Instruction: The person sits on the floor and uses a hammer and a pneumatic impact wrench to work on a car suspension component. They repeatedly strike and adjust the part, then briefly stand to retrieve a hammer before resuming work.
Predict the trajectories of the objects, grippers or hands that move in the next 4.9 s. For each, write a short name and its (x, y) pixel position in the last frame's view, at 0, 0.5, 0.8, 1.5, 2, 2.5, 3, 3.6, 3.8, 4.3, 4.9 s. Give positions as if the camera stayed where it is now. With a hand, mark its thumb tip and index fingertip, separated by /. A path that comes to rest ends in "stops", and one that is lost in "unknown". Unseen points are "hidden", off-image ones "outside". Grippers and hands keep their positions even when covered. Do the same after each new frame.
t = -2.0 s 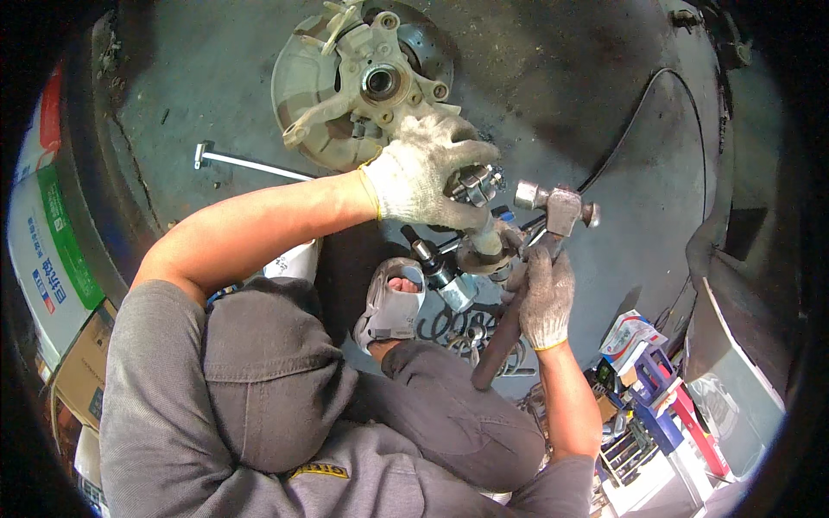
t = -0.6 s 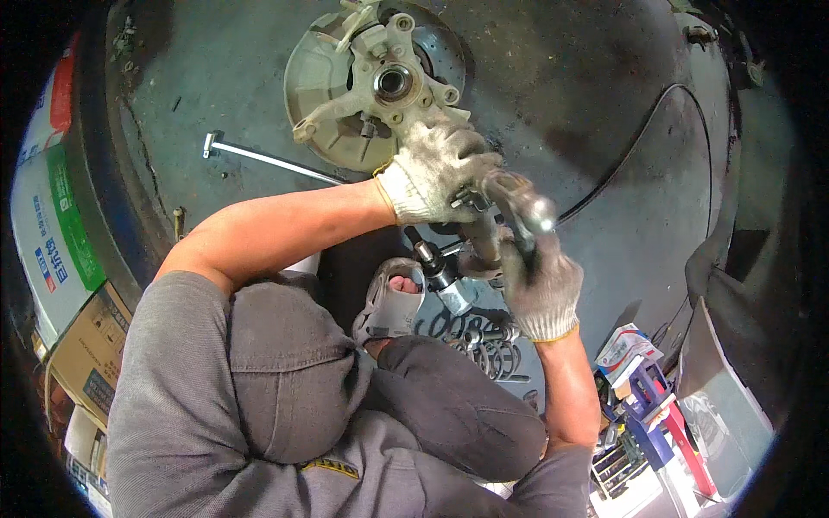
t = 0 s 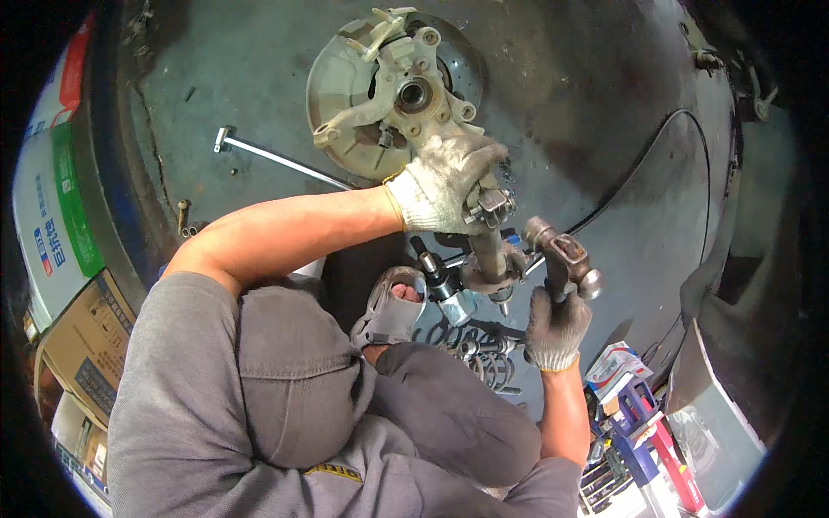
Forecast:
ball-peen hammer: (558, 277) (563, 268) (569, 267) (570, 255) (532, 215) (534, 213) (534, 212) (533, 212) (540, 222) stops
steering knuckle and strut assembly: (434, 126) (435, 124) (435, 124) (436, 126) (440, 130) (441, 132) (441, 132) (443, 135) (450, 138) (446, 126) (439, 126)
offset ring wrench: hidden hidden hidden hidden hidden hidden hidden hidden hidden (517, 270) (499, 274)
left hand: (482, 216)/(500, 151) (471, 221)/(501, 155) (465, 227)/(498, 162) (470, 228)/(495, 158) (465, 225)/(450, 217) (471, 232)/(457, 212) (466, 218)/(460, 207) (464, 213)/(459, 192) (471, 213)/(453, 192) (449, 218)/(501, 171) (448, 220)/(501, 174)
right hand: (540, 286)/(545, 274) (549, 280)/(547, 284) (552, 284)/(550, 293) (547, 267)/(561, 260) (521, 220)/(537, 214) (524, 217)/(537, 209) (522, 215)/(532, 208) (529, 215)/(540, 211) (544, 226)/(551, 223) (511, 265)/(518, 269) (504, 300)/(503, 287)

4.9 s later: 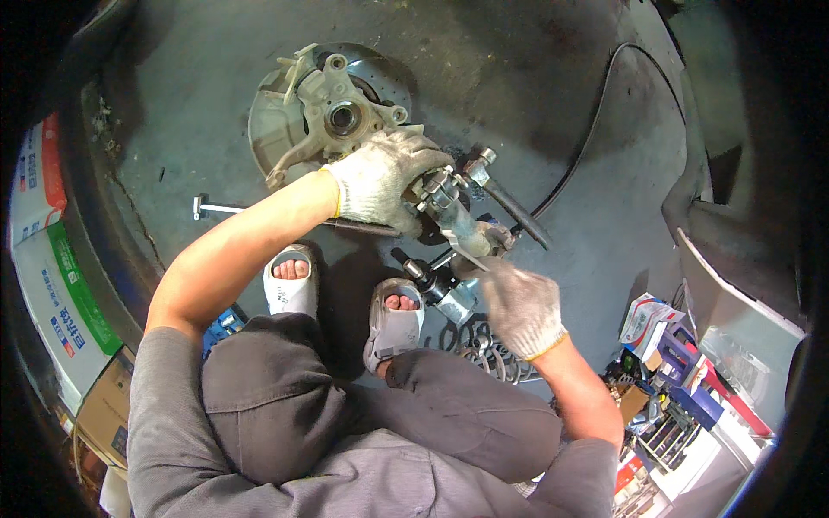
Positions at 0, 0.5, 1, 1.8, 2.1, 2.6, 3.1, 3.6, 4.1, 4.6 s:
offset ring wrench: (477, 262) (451, 239) (461, 255) (401, 236) (434, 249) (440, 240) (443, 251) (453, 255) (444, 249) (430, 275)
left hand: (408, 223)/(445, 163) (415, 220)/(454, 166) (420, 232)/(452, 185) (419, 220)/(450, 171) stops
right hand: (489, 287)/(485, 274) (472, 269)/(478, 261) (474, 261)/(469, 251) (388, 233)/(401, 227) (437, 285)/(441, 278) (431, 253)/(426, 233) (456, 282)/(460, 270) (469, 290)/(479, 283) (442, 264)/(449, 253) (443, 286)/(449, 279)

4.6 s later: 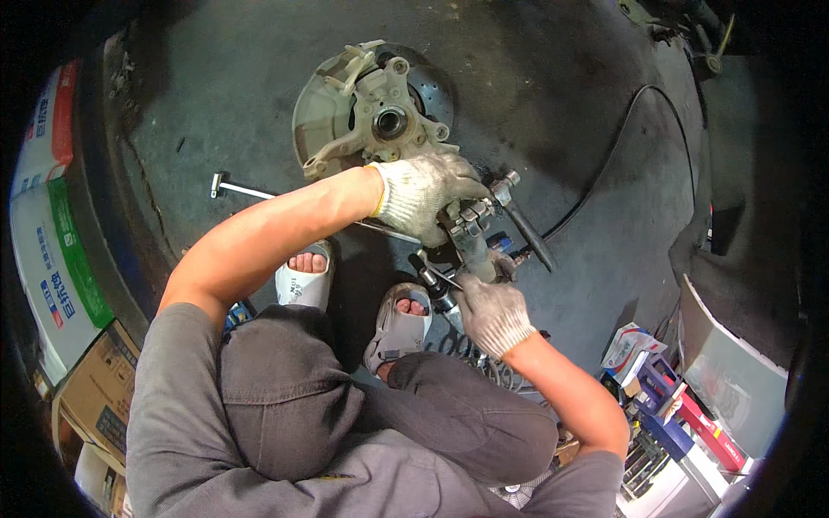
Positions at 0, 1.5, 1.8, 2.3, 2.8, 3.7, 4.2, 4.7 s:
offset ring wrench: (449, 281) hidden (471, 250) (489, 272) (478, 266) (467, 262) (466, 262) (474, 282)
left hand: (430, 235)/(482, 194) (447, 234)/(492, 207) (445, 235)/(492, 207) (451, 236)/(495, 205) (448, 237)/(494, 201) (470, 232)/(478, 199) (432, 237)/(485, 185) (434, 241)/(511, 201)
right hand: (461, 293)/(467, 286) (462, 271)/(470, 259) (480, 273)/(486, 263) (493, 297)/(499, 297) (477, 285)/(484, 286) (457, 265)/(459, 251) (462, 272)/(466, 269) (482, 297)/(485, 285)

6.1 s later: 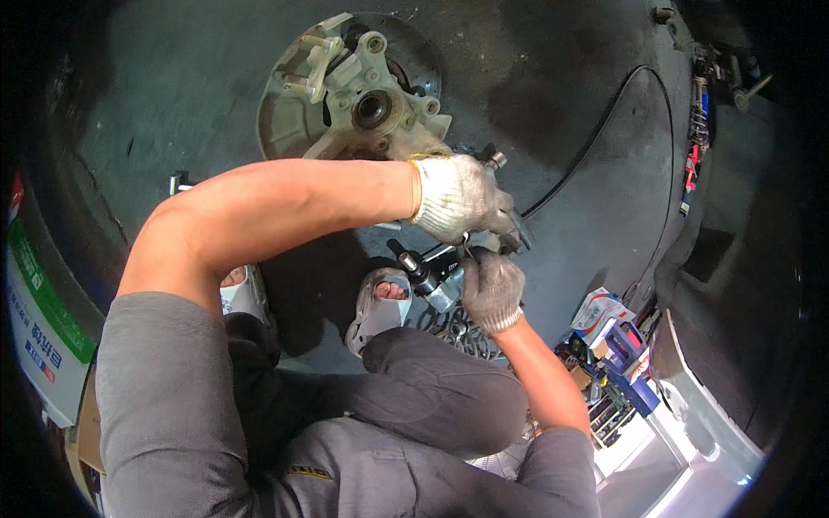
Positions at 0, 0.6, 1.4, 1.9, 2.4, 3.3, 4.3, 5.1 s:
offset ring wrench: (470, 256) (465, 254) (459, 255) (461, 240) (464, 246) (468, 245) (458, 242) (462, 236)
left hand: (466, 236)/(515, 231) (445, 239)/(486, 223) (438, 239)/(483, 232) (446, 236)/(493, 228) (443, 236)/(491, 224) (452, 234)/(496, 227) (447, 233)/(485, 225) (452, 242)/(491, 232)
right hand: (469, 261)/(472, 251) (462, 259)/(472, 261) (447, 269)/(458, 268) (443, 242)/(448, 235) (462, 264)/(470, 263) (471, 258)/(477, 261) (454, 250)/(463, 251) (466, 268)/(470, 260)

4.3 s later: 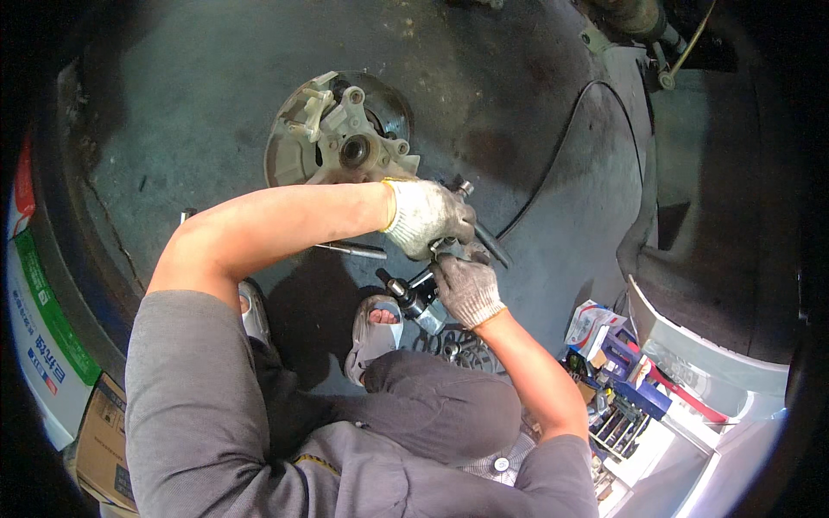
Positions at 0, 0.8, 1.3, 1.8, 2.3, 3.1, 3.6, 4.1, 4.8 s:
offset ring wrench: (437, 258) (440, 251) (442, 252) (444, 253) (439, 258) (463, 252) (409, 269) (398, 278) (398, 278)
left hand: (426, 251)/(458, 241) (431, 259)/(465, 246) (432, 257)/(464, 248) (437, 260)/(471, 245) (434, 254)/(479, 242) (394, 213)/(427, 165) (399, 202)/(425, 163) (397, 204)/(427, 167) (391, 204)/(425, 166)
right hand: (435, 268)/(443, 269) (447, 282)/(450, 276) (439, 271)/(445, 271) (448, 276)/(454, 273) (444, 268)/(443, 258) (455, 254)/(476, 227) (408, 274)/(419, 258) (432, 225)/(455, 191) (427, 228)/(447, 192)

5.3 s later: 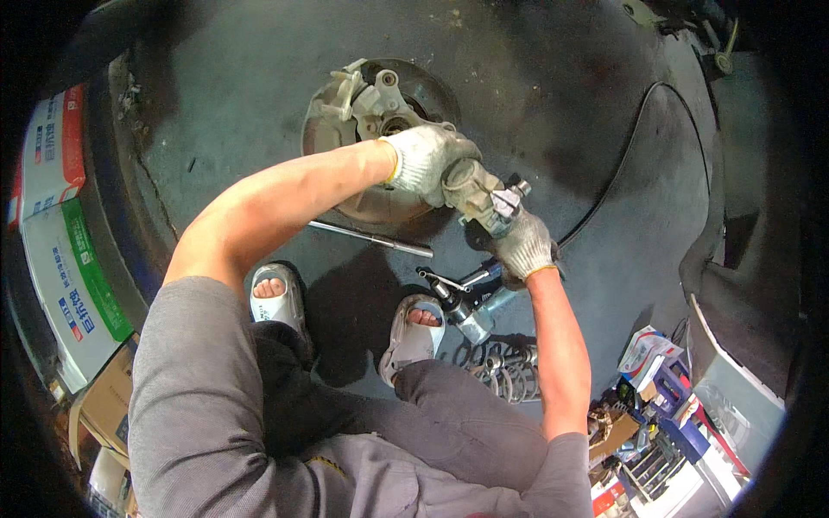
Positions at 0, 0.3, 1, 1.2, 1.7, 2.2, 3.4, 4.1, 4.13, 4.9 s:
ball-peen hammer: (521, 190) (521, 190) (521, 190) (521, 190) (521, 190) (521, 190) (525, 212) (585, 249) (585, 256) (520, 272)
left hand: (442, 195)/(474, 158) (443, 194)/(473, 160) (441, 198)/(471, 163) (444, 199)/(478, 163) (445, 204)/(486, 177) (447, 202)/(483, 175) (455, 225)/(483, 167) (483, 239)/(494, 174) (483, 239)/(495, 174) (500, 211)/(513, 169)
right hand: (480, 232)/(511, 188) (480, 234)/(510, 192) (483, 242)/(510, 196) (486, 241)/(515, 191) (482, 237)/(516, 194) (487, 248)/(514, 198) (540, 234)/(543, 223) (572, 278)/(565, 279) (571, 288)/(559, 289) (531, 281)/(502, 286)

